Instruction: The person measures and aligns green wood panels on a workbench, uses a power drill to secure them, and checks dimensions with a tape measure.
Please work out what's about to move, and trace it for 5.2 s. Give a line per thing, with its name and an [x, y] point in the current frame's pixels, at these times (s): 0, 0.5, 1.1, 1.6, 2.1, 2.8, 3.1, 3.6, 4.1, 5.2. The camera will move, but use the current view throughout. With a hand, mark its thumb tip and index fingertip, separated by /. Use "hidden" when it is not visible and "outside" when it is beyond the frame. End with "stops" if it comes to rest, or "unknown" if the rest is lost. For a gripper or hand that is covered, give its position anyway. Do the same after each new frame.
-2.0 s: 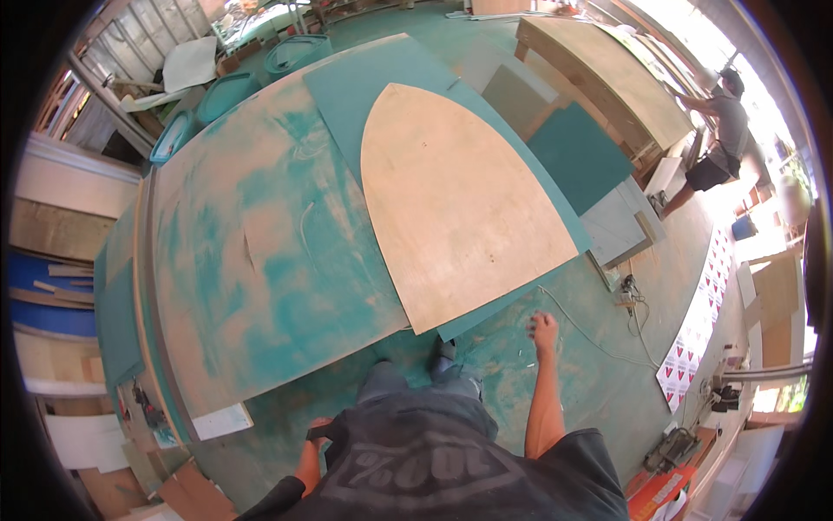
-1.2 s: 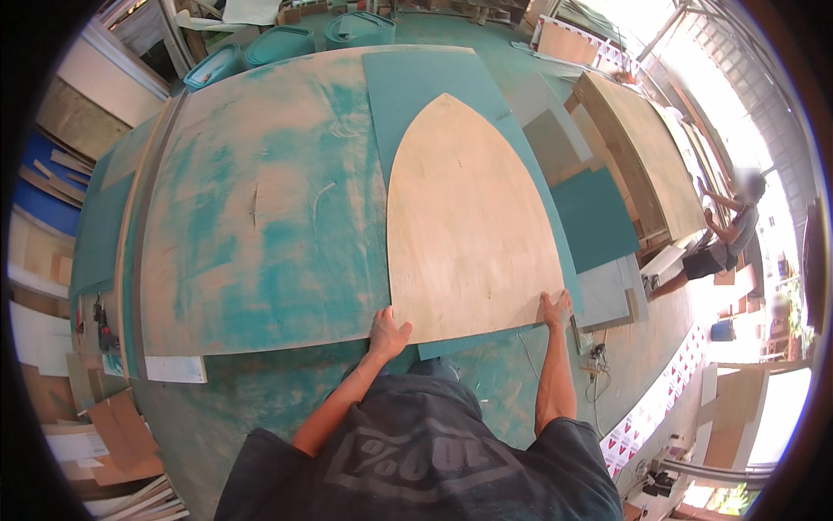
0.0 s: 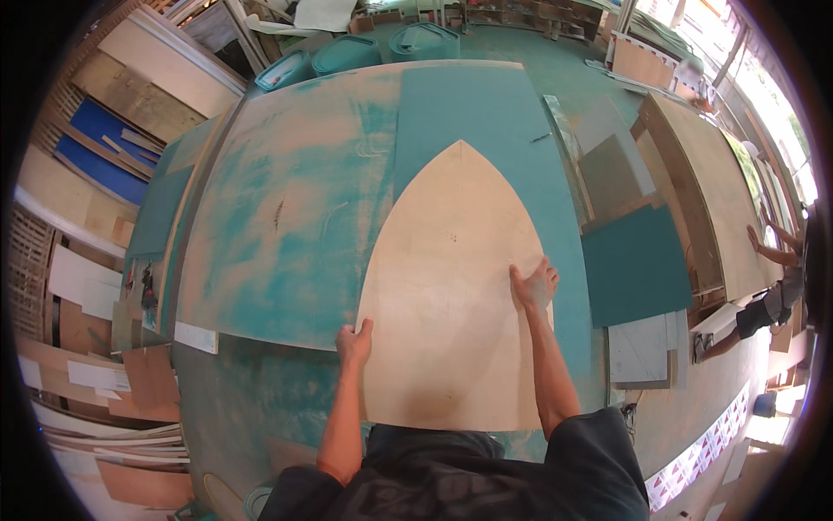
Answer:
pointed arch-shaped plywood panel: [456, 300] [412, 304] [245, 494] outside outside hidden hidden hidden hidden hidden
left hand: [370, 323]/[354, 332] [320, 405]/[323, 410] outside unknown
right hand: [512, 268]/[543, 258] [498, 261]/[495, 243] [227, 495]/[221, 454] outside outside unknown

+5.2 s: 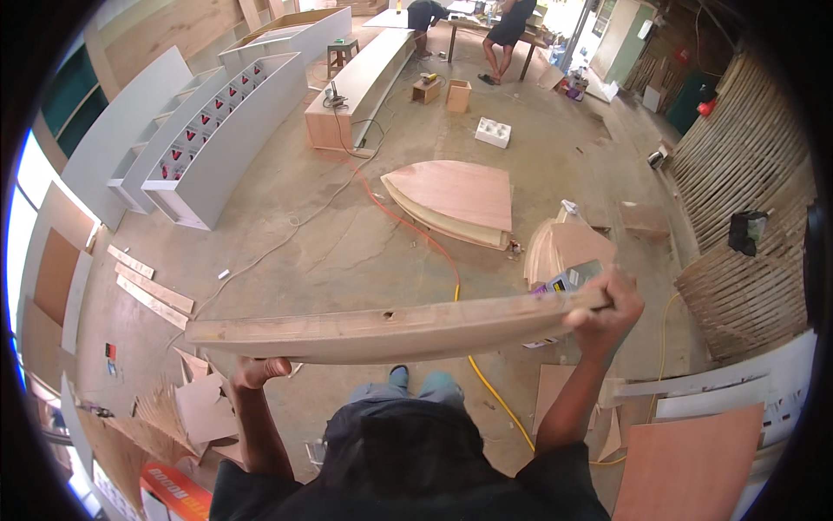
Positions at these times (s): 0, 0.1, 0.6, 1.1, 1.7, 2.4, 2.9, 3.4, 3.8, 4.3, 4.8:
pointed arch-shaped plywood panel: [397, 332] [398, 302] [441, 170] [461, 135] [497, 155] [475, 178] [463, 186] [453, 183] [453, 185] [476, 198] [476, 198]
left hand: [288, 375]/[278, 334] [295, 334]/[285, 293] [447, 109]/[443, 107] [477, 87]/[473, 93] [490, 120]/[488, 122] [447, 161]/[447, 165] [418, 161]/[413, 163] [406, 166]/[399, 166] [399, 161]/[393, 169] [420, 199]/[415, 201] [452, 205]/[448, 203]
right hand: [558, 317]/[593, 302] [546, 223]/[576, 221] [509, 88]/[513, 97] [531, 256]/[537, 260] [471, 260]/[469, 264] [490, 252]/[486, 258] [468, 250]/[465, 255] [469, 245]/[472, 252] [474, 242]/[478, 251] [428, 262]/[429, 271] [370, 298]/[369, 302]

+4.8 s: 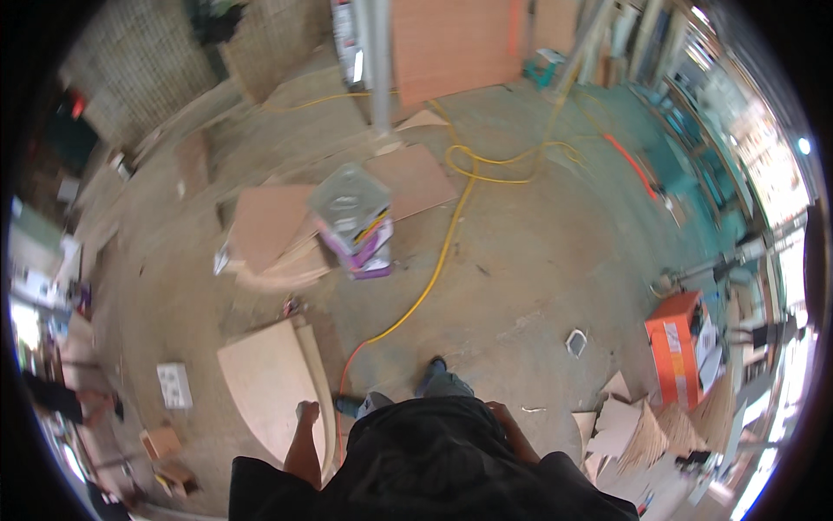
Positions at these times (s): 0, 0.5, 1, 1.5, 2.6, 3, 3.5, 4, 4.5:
left hand: [320, 401]/[319, 405] [430, 307]/[425, 312] [504, 198]/[496, 200] [572, 204]/[565, 203] [663, 182]/[660, 182] [671, 181]/[667, 182] [690, 191]/[687, 193] [714, 203]/[711, 203] [712, 203]/[709, 204]
right hand: [482, 407]/[482, 405] [550, 369]/[546, 371] [537, 340]/[534, 341] [620, 286]/[614, 288] [659, 242]/[655, 246] [684, 238]/[681, 242] [707, 240]/[705, 241] [713, 245]/[710, 247] [731, 243]/[729, 244]

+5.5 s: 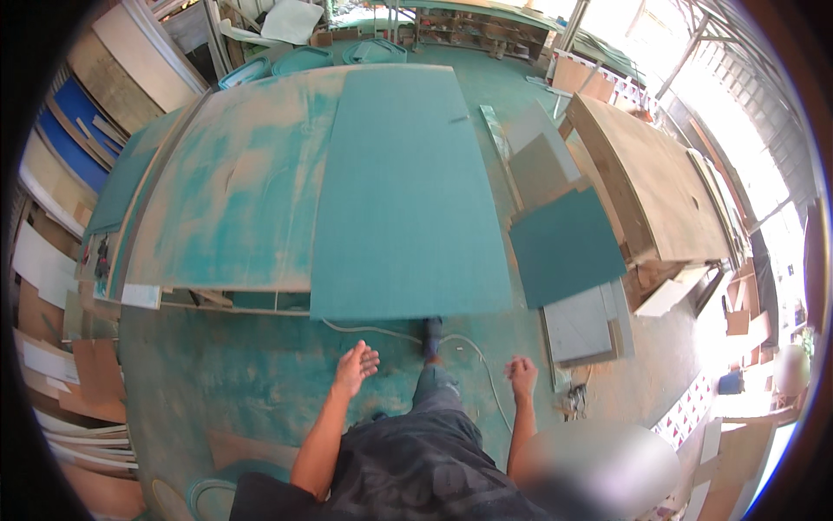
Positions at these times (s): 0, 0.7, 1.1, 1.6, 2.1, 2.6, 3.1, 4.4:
large green rectangular sheet: [406, 189] [397, 154] [396, 141] [395, 147] [403, 155] [408, 161] stops
small dark pen: [458, 119] [458, 119] [461, 117] [488, 173] [519, 255] [503, 288] [502, 290] [505, 300]
left hand: [362, 343]/[371, 348] [366, 302]/[367, 329] [369, 303]/[373, 331] [365, 297]/[371, 324] [368, 283]/[377, 307] [349, 285]/[354, 303] [316, 276]/[295, 272] [336, 301]/[309, 282]
right hand: [516, 361]/[511, 361] [454, 134]/[453, 119] [452, 126]/[451, 117] [452, 137]/[452, 135] [508, 248]/[515, 257] [495, 288]/[501, 283] [495, 287]/[499, 287] [496, 304]/[504, 294]

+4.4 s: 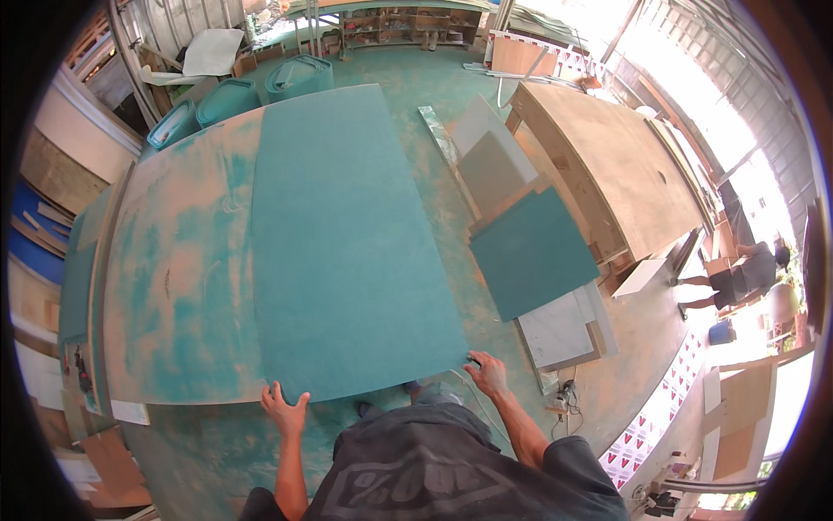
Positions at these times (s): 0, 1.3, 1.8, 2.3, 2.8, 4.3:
large green rectangular sheet: [346, 234] [338, 234] [338, 235] [339, 236] [329, 240] [323, 252]
left hand: [307, 397]/[275, 384] [313, 399]/[281, 378] [313, 399]/[281, 379] [313, 398]/[282, 378] [314, 399]/[282, 378] [279, 370]/[285, 387]
right hand: [465, 368]/[472, 355] [464, 359]/[470, 350] [462, 358]/[470, 349] [464, 359]/[471, 349] [463, 357]/[471, 349] [471, 337]/[480, 341]

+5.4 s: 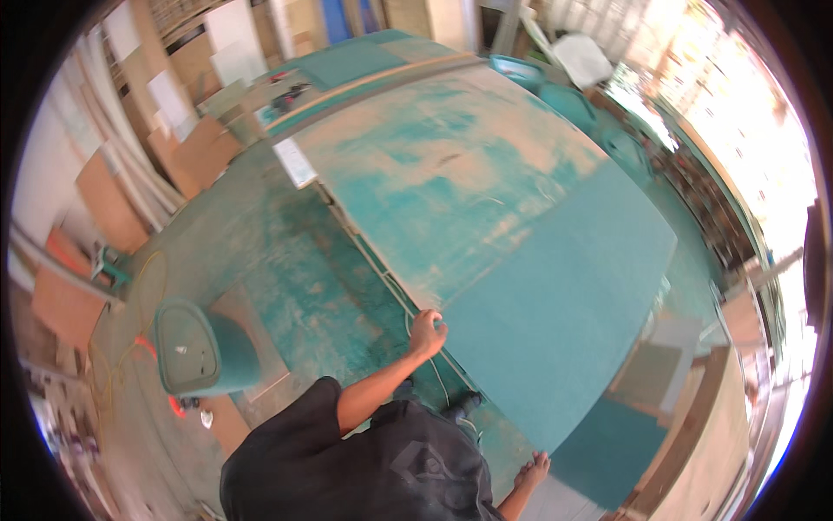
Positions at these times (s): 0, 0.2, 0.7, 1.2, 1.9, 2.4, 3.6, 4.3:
large green rectangular sheet: [569, 300] [563, 297] [568, 305] [590, 334] [594, 399] [591, 395] [455, 344] [424, 305]
small dark pen: hidden hidden hidden [532, 481] outside hidden [605, 432] [500, 325]
left hand: [441, 323]/[434, 319] [436, 328]/[425, 335] [441, 328]/[432, 333] [457, 390]/[440, 404] [529, 414]/[516, 424] [528, 441]/[519, 443] [464, 447]/[458, 453] [306, 405]/[307, 410]
right hand: [547, 452]/[543, 451] [549, 450]/[545, 451] [547, 451]/[538, 456] [536, 472]/[531, 477] outside outside [599, 424]/[608, 429] [496, 334]/[507, 320]

